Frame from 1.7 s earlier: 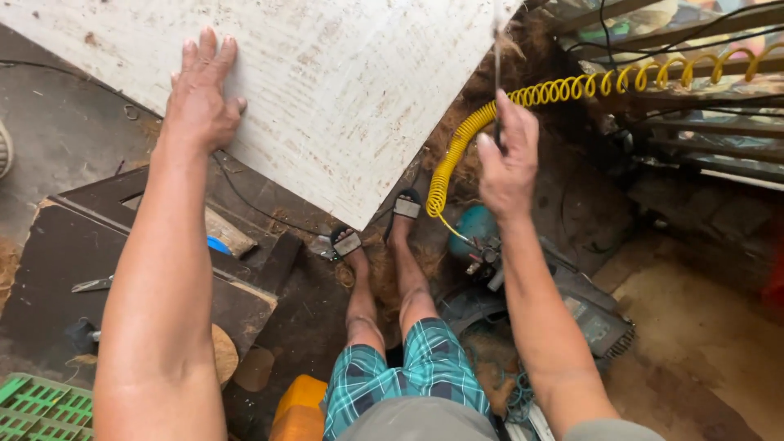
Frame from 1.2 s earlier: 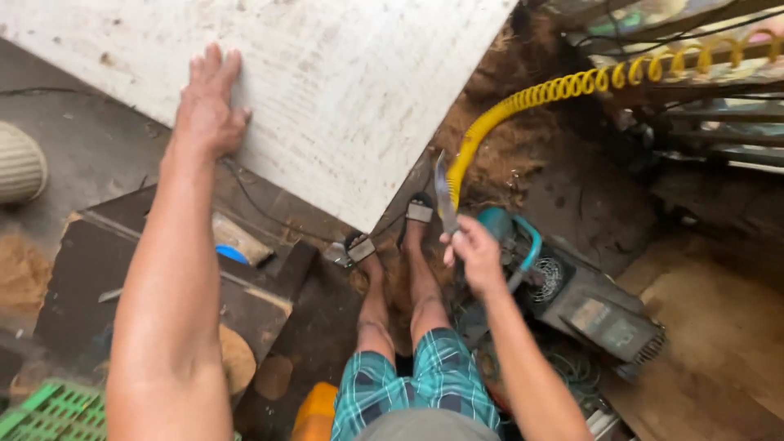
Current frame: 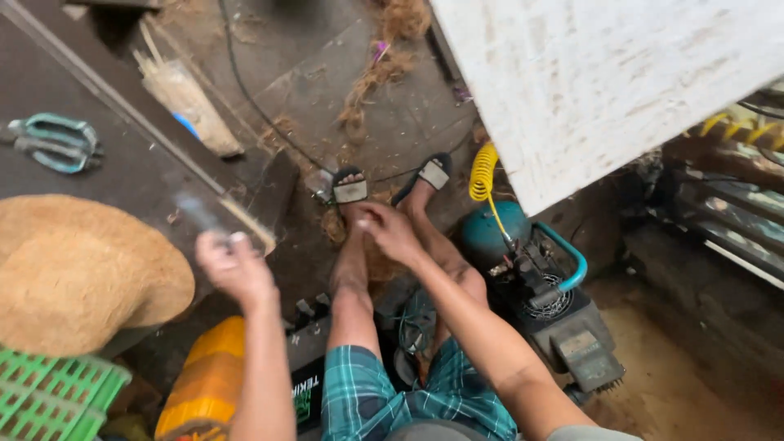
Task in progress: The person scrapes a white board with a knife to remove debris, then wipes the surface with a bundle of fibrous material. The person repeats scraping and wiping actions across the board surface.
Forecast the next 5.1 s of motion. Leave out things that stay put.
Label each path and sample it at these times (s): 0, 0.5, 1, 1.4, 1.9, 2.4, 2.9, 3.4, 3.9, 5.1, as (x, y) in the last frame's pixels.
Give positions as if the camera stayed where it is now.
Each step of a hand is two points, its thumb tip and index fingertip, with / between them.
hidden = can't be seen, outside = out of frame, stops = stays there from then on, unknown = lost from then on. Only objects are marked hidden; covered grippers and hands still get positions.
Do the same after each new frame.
knife with dark handle: (211, 229) (163, 219) stops
bundle of brown coconut fiber: hidden hidden (547, 164) (523, 150) (602, 148) outside outside outside outside outside
left hand: (236, 237)/(217, 233) (214, 225)/(156, 218) unknown
right hand: (360, 224)/(358, 206) (498, 220)/(495, 218) (523, 168)/(531, 169) (501, 153)/(500, 152) (599, 168)/(606, 163) outside outside outside outside (639, 17)/outside

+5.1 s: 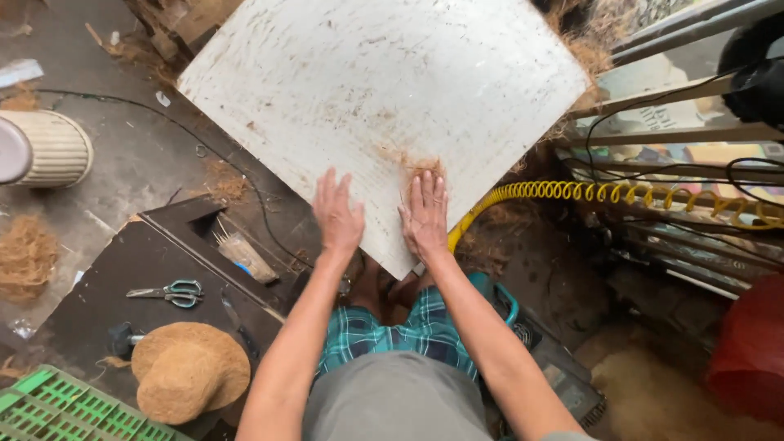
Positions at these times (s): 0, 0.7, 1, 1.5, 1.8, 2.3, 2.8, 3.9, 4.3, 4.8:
bundle of brown coconut fiber: (420, 172) (487, 46) (426, 121) (427, 127) outside (484, 100) (408, 100) (502, 130) (524, 84) (540, 20)
left hand: (361, 205)/(351, 176) (342, 218)/(323, 183) (345, 216)/(326, 182) (346, 213)/(325, 179) (348, 216)/(328, 183) (346, 214)/(323, 177) (344, 212)/(325, 178) (344, 214)/(324, 179) (342, 214)/(322, 180) (350, 213)/(326, 176)
right hand: (399, 206)/(416, 176) (450, 92)/(484, 62) (413, 162)/(422, 118) (414, 179)/(420, 131) (409, 10)/outside (459, 146)/(470, 102) (386, 158)/(401, 106) (459, 145)/(497, 126) (474, 108)/(521, 82) (491, 32)/(530, 7)

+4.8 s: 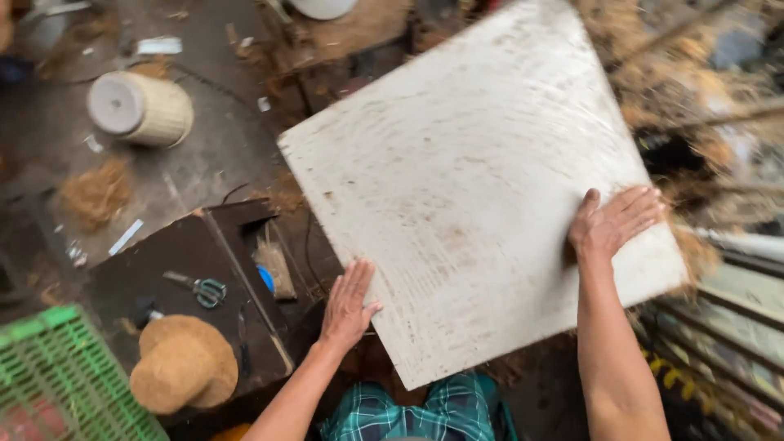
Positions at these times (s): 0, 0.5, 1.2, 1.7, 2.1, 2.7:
bundle of brown coconut fiber: (642, 205) (489, 226) (607, 214) (449, 338) (394, 320) (387, 287)
left hand: (378, 307)/(370, 266) (380, 308)/(373, 269) (378, 307)/(371, 269) (372, 306)/(364, 267) (357, 294)/(349, 255) (332, 327)/(320, 301)
right hand: (585, 193)/(635, 186) (451, 254)/(464, 209) (549, 239)/(590, 207) (417, 366)/(431, 327) (356, 356)/(380, 312) (355, 321)/(369, 276)

